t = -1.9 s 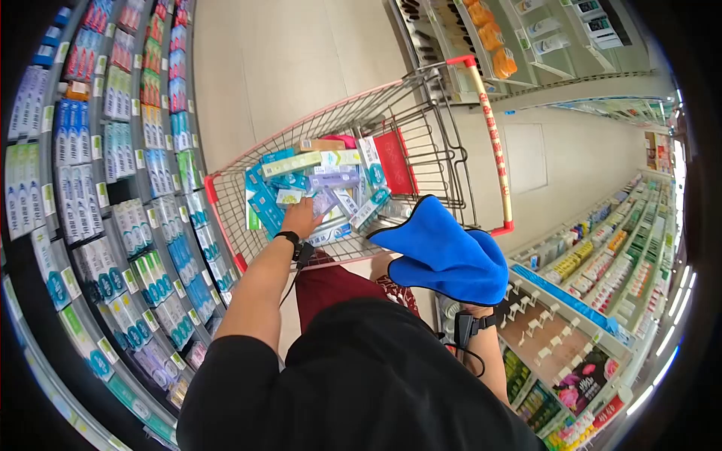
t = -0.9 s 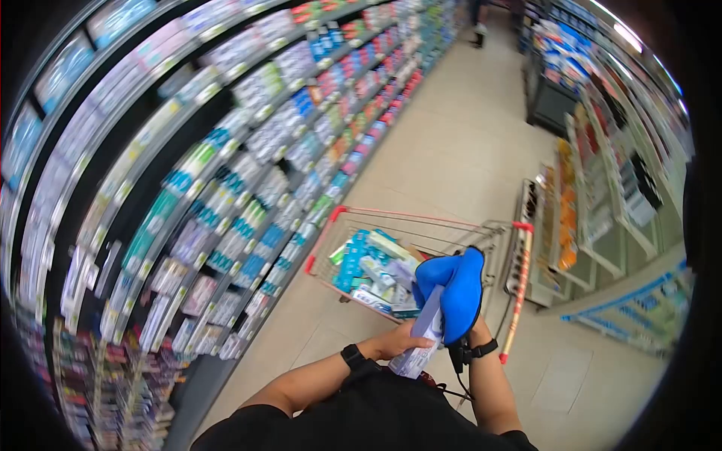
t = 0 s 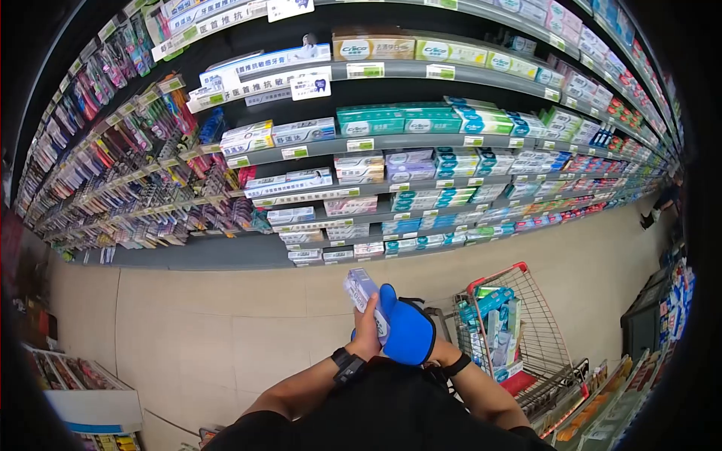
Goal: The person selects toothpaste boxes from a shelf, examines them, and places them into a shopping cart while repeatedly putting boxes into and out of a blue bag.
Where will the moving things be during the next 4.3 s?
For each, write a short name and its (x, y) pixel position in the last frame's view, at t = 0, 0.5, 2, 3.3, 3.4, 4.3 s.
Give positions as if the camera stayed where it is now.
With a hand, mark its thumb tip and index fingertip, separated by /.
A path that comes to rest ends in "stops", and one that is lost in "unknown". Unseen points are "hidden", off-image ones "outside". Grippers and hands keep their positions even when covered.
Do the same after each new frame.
blue cloth with black trim: (406, 329) (443, 268) (464, 217) (493, 259) (493, 264) (499, 254)
lavender toothpaste box: (368, 302) (459, 198) (461, 98) (519, 156) (497, 154) (457, 140)
left hand: (373, 295)/(379, 296) (427, 285)/(423, 261) (442, 225)/(445, 206) (433, 228)/(439, 214) (420, 208)/(426, 193) (405, 167)/(412, 148)
right hand: (385, 344)/(385, 305) (416, 277)/(422, 246) (446, 218)/(456, 200) (489, 248)/(490, 244) (491, 252)/(490, 251) (492, 243)/(497, 243)

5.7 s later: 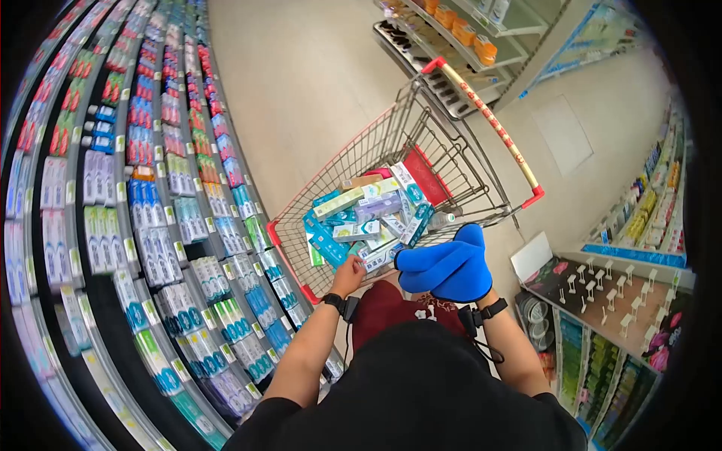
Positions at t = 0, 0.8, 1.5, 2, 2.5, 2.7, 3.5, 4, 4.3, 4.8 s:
blue cloth with black trim: (448, 268) (420, 233) (388, 201) (494, 182) (421, 288) (364, 347) (302, 398) (298, 414) (296, 366) (283, 349)
white, teal and yellow toothpaste box: (357, 231) (357, 232) (355, 182) (444, 220) (363, 314) (331, 358) (336, 409) (313, 407) (297, 376) (285, 379)
left hand: (363, 268)/(361, 265) (354, 226)/(367, 231) (362, 231)/(348, 205) (425, 271)/(407, 241) (315, 336)/(318, 310) (324, 363)/(313, 352) (337, 424)/(315, 409) (341, 416)/(318, 395) (326, 392)/(295, 383) (287, 404)/(298, 384)
right hand: (439, 260)/(430, 252) (405, 242)/(404, 231) (367, 200)/(366, 180) (477, 202)/(466, 183) (391, 311)/(376, 299) (351, 360)/(337, 351) (291, 403)/(288, 398) (262, 406)/(270, 410) (264, 362)/(271, 372) (275, 367)/(254, 350)

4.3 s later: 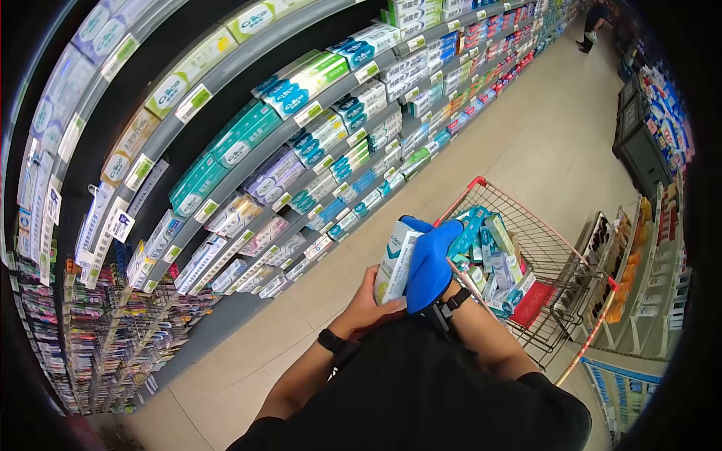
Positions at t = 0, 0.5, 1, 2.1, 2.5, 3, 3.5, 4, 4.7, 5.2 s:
blue cloth with black trim: (430, 264) (446, 246) (445, 237) (422, 214) (420, 209) (437, 216) (455, 219) (483, 245) (474, 247) (469, 243)
white, teal and yellow toothpaste box: (396, 264) (407, 256) (412, 245) (337, 159) (326, 108) (336, 124) (332, 17) outside outside outside
left hand: (402, 303)/(386, 264) (390, 271)/(413, 273) (407, 272)/(398, 260) (317, 176)/(312, 163) (302, 130)/(295, 114) (316, 143)/(306, 124) (304, 34)/(293, 16) outside outside (384, 41)/(386, 20)
right hand: (420, 228)/(400, 236) (420, 242)/(426, 213) (423, 233)/(425, 226) (399, 210)/(410, 211) (397, 204)/(408, 208) (412, 211)/(422, 208) (430, 217)/(439, 221) (462, 233)/(468, 231) (458, 237)/(464, 229) (458, 238)/(464, 227)

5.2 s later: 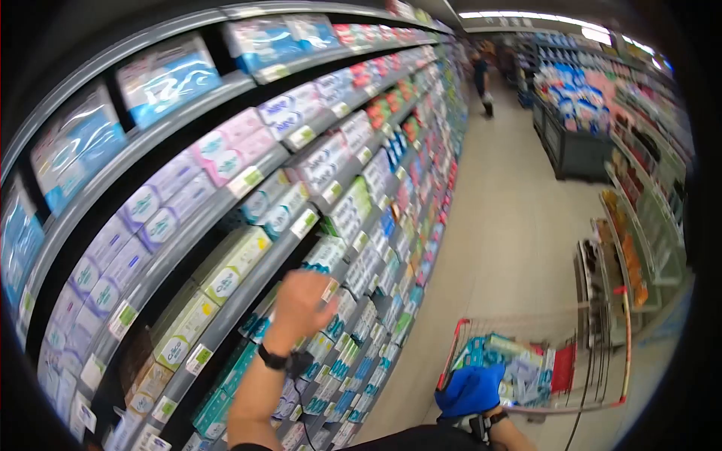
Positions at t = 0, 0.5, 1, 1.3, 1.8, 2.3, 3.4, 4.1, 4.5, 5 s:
blue cloth with black trim: (469, 389) (465, 395) (511, 372) (553, 361) (585, 349) (584, 328) outside outside outside outside
lavender toothpaste box: hidden (522, 368) (522, 368) (522, 368) (527, 368) (537, 330) outside outside outside outside
left hand: (335, 299)/(331, 281) (438, 389)/(440, 383) (491, 351)/(490, 348) (516, 356)/(515, 352) (516, 366)/(515, 366) (533, 337)/(528, 344) outside outside outside outside
right hand: (458, 390)/(459, 381) (453, 396)/(452, 389) (504, 377)/(502, 365) (545, 367)/(544, 358) (575, 343)/(575, 342) (569, 319)/(566, 319) outside outside outside outside

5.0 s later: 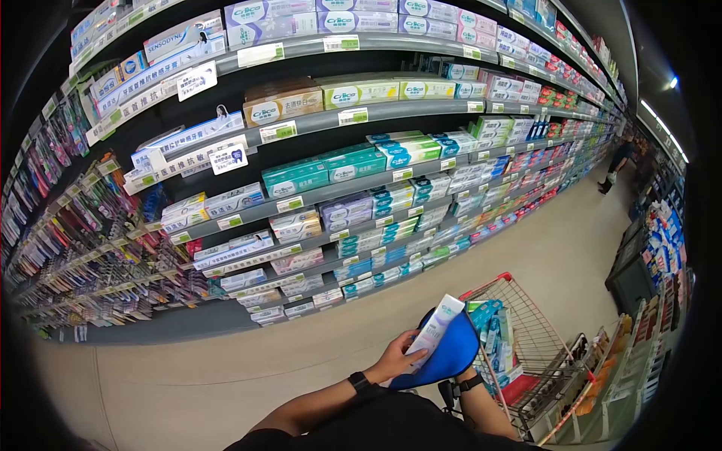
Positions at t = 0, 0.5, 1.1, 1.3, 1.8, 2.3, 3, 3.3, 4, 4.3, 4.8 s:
blue cloth with black trim: (450, 348) (472, 353) (443, 342) (479, 350) (494, 338) (505, 312) (516, 280) (492, 261) (456, 236) (455, 233) (450, 244)
lavender toothpaste box: (433, 331) (439, 347) (446, 352) (446, 361) (475, 338) (485, 306) (421, 238) (365, 208) (351, 208) stops
left hand: (425, 352)/(423, 332) (422, 360)/(424, 341) (437, 364)/(441, 349) (432, 363)/(444, 368) (475, 337)/(476, 343) (488, 309)/(481, 305) (416, 249)/(406, 239) (361, 221)/(350, 211) (339, 204)/(333, 198) stops
right hand: (431, 339)/(430, 328) (464, 341)/(465, 329) (479, 335)/(470, 329) (465, 340)/(456, 330) (509, 318)/(498, 319) (522, 296)/(506, 296) (516, 265)/(514, 266) (492, 247)/(494, 249) (447, 229)/(454, 226) (443, 229)/(453, 222) (453, 232)/(448, 234)

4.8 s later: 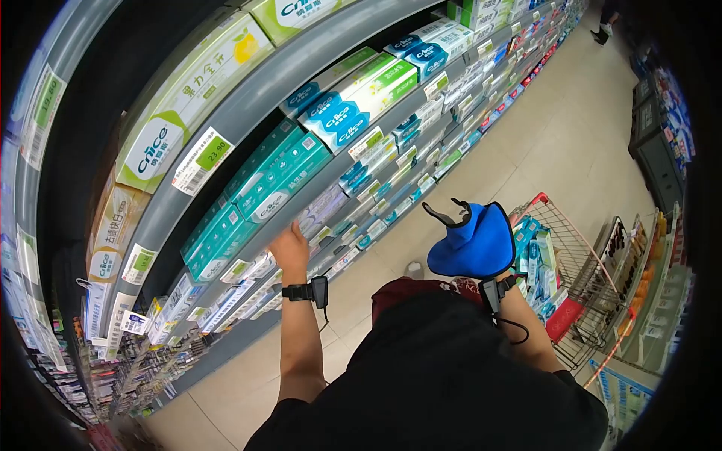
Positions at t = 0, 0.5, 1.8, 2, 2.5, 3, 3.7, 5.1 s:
blue cloth with black trim: (474, 244) (466, 250) (543, 385) (552, 386) (594, 374) (593, 298) (615, 311) (611, 302)
left hand: (297, 222)/(286, 214) (326, 229)/(310, 214) (545, 390)/(548, 385) (545, 411)/(554, 405) (577, 371)/(589, 374) (608, 318)/(613, 318) (609, 316)/(619, 312) (563, 266)/(561, 265)
right hand: (476, 231)/(466, 215) (457, 246)/(455, 231) (545, 376)/(545, 363) (544, 382)/(543, 371) (595, 374)/(599, 362) (586, 322)/(582, 307) (608, 325)/(610, 307) (620, 321)/(619, 304)

